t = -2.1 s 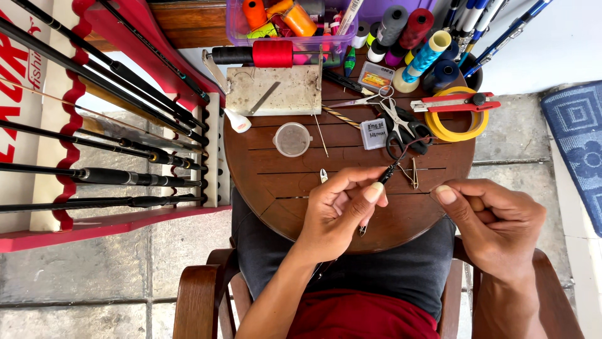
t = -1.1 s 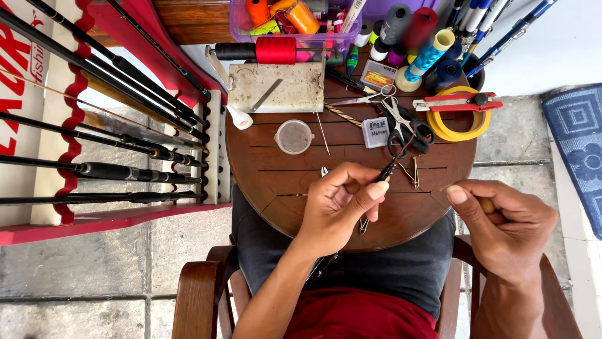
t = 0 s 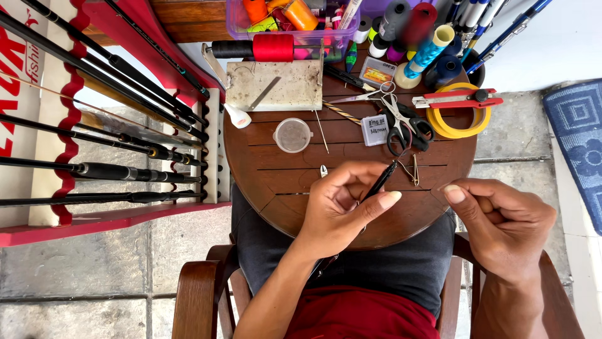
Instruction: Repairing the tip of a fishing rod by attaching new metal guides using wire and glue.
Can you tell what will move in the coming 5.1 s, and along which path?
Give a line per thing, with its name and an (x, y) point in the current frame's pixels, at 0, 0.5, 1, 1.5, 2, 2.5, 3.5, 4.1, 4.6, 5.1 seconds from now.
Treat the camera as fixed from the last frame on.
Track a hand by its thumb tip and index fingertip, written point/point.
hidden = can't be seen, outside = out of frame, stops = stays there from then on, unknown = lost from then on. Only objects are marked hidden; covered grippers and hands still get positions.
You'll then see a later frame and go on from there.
left hand: (394, 200)/(388, 172) (381, 189)/(385, 176) (380, 190)/(388, 177) (379, 189)/(386, 177) (380, 189)/(393, 181) (395, 203)/(401, 183) (379, 192)/(391, 183) (378, 189)/(394, 181) (384, 194)/(390, 183) (403, 196)/(398, 185)
right hand: (449, 189)/(451, 188) (443, 197)/(445, 193) (442, 197)/(445, 194) (438, 205)/(444, 197) (441, 199)/(447, 191) (443, 197)/(447, 192) (448, 193)/(452, 191) (445, 193)/(450, 190) (444, 193)/(448, 190) (436, 189)/(439, 188)

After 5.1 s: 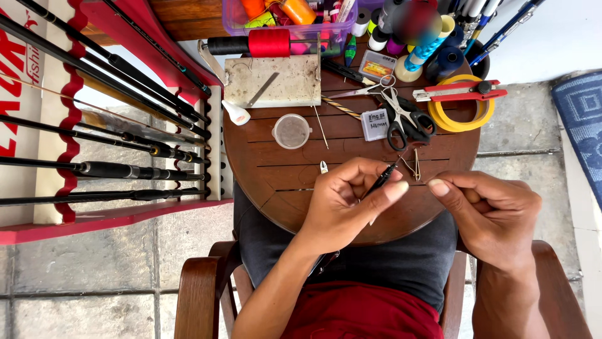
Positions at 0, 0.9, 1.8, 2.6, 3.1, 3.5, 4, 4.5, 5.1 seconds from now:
black and blue telescopic fishing rod: (358, 209) (370, 207) (360, 207) (362, 204) (359, 208) (358, 208) (359, 208) (358, 207) (344, 204)
brass-colored nail clipper: (415, 166) hidden (447, 175) (427, 177) (435, 177) (432, 176) (427, 180) (423, 180) (460, 149)
left hand: (399, 191)/(394, 180) (411, 170)/(411, 165) (400, 165)/(396, 158) (393, 169)/(394, 155) (396, 172)/(397, 158) (398, 175)/(399, 164) (396, 174)/(399, 162) (395, 173)/(397, 162) (386, 166)/(385, 163)
right hand: (434, 183)/(437, 182) (412, 168)/(416, 160) (439, 194)/(474, 163) (418, 201)/(455, 175) (431, 193)/(470, 174) (427, 199)/(462, 172) (418, 202)/(455, 177) (420, 202)/(450, 178) (452, 158)/(487, 140)

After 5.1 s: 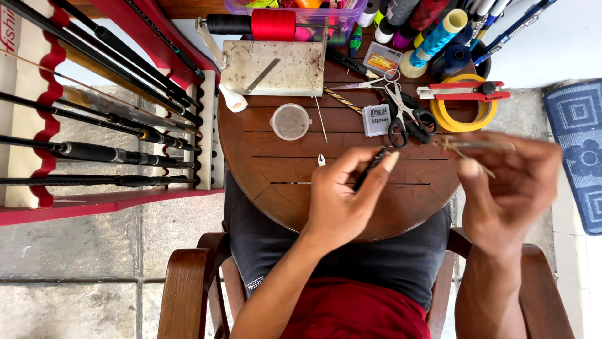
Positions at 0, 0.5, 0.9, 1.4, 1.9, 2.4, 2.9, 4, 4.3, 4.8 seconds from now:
black and blue telescopic fishing rod: (346, 202) (331, 197) (333, 196) (330, 199) (339, 203) (344, 204) (345, 206) (355, 211) (361, 215) (364, 212)
brass-colored nail clipper: (472, 151) (418, 165) stops
left hand: (393, 164)/(392, 161) (369, 157)/(366, 153) (372, 157)/(372, 159) (369, 169)/(352, 161) (357, 165)/(374, 161) (362, 169)/(378, 165) (363, 169)/(382, 171) (388, 191)/(388, 169) (384, 183)/(398, 184) (388, 182)/(404, 183)
right hand: (462, 160)/(498, 143) (416, 144)/(426, 142) (408, 174)/(405, 176) (446, 173)/(445, 174) (461, 172)/(462, 175) (462, 172)/(463, 175) (466, 175)/(468, 176) (452, 182)/(451, 181) (444, 182)/(444, 180) (435, 181)/(434, 180)

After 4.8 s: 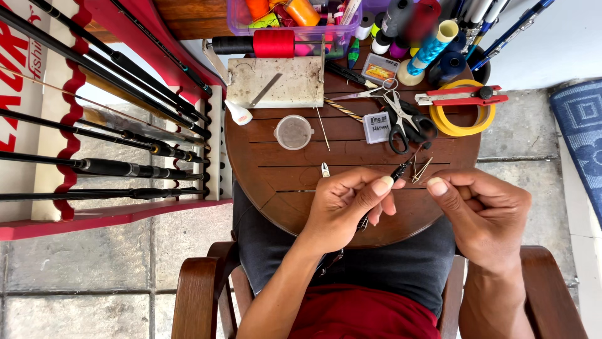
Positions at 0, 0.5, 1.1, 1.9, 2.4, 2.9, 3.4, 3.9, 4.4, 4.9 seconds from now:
black and blue telescopic fishing rod: (364, 214) (364, 214) (364, 215) (372, 223) (350, 213) (348, 215) (348, 214) (353, 217) stops
left hand: (385, 185)/(402, 185) (393, 193)/(391, 185) (395, 195)/(397, 163) (407, 199)/(410, 175) (374, 185)/(379, 163) (380, 192)/(364, 183) (381, 193)/(369, 180) (371, 184)/(392, 174) (377, 188)/(393, 183) (382, 180)/(397, 193)
right hand: (432, 183)/(432, 182) (428, 186)/(429, 181) (430, 179)/(426, 175) (413, 203)/(415, 198) (436, 189)/(442, 181) (446, 187)/(454, 182) (447, 187)/(452, 181) (441, 189)/(446, 184) (434, 191)/(440, 185) (432, 194)/(438, 185)

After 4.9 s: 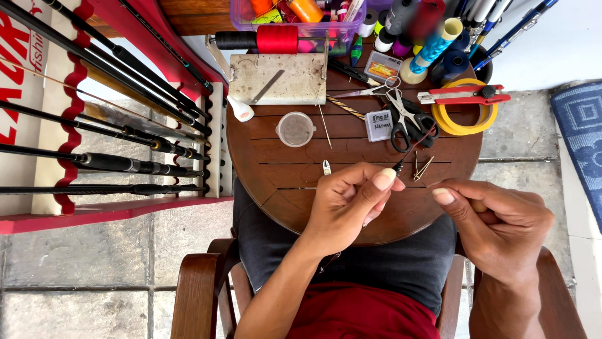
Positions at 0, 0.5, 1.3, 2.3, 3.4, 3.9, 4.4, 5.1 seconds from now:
black and blue telescopic fishing rod: (359, 215) (358, 214) (352, 216) stops
left hand: (385, 176)/(400, 190) (383, 175)/(394, 197) (387, 194)/(378, 183) (378, 185)/(392, 182) (376, 180)/(395, 182) (377, 177)/(394, 191) (393, 205)/(378, 179) (381, 196)/(369, 184)
right hand: (435, 191)/(441, 183) (440, 198)/(446, 187) (440, 200)/(448, 187) (443, 201)/(454, 188) (439, 209)/(448, 196) (451, 213)/(461, 204) (422, 221)/(427, 211) (433, 210)/(438, 195)

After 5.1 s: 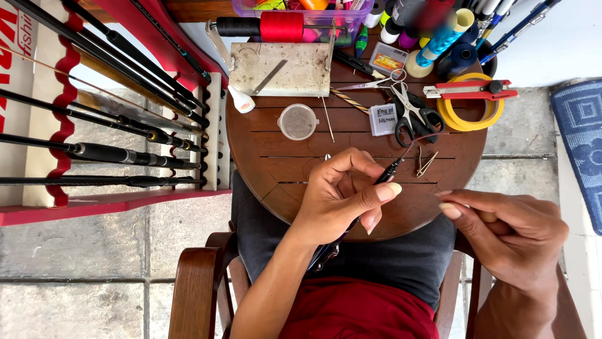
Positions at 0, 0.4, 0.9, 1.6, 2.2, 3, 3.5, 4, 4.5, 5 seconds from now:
black and blue telescopic fishing rod: (357, 214) (354, 211) (353, 210) (357, 211) (361, 214) (312, 215) (274, 212) (260, 207) (260, 206) (268, 205)
thin pale applicator stick: (328, 120) (328, 120) (328, 120) (328, 120) (328, 120) (328, 120) (328, 120) (298, 105) (310, 106) (319, 131)
left hand: (390, 193)/(377, 180) (376, 179)/(380, 176) (387, 190)/(371, 176) (378, 177)/(390, 179) (384, 184)/(396, 176) (348, 159)/(346, 156) (285, 143)/(286, 139) (267, 139)/(267, 137) (270, 137)/(269, 133) (283, 138)/(280, 130)
right hand: (442, 207)/(448, 192) (459, 196)/(473, 182) (479, 192)/(489, 182) (477, 191)/(489, 181) (471, 191)/(485, 182) (395, 173)/(396, 167) (331, 111)/(333, 109) (323, 130)/(321, 117) (334, 132)/(337, 129) (345, 137)/(344, 139)

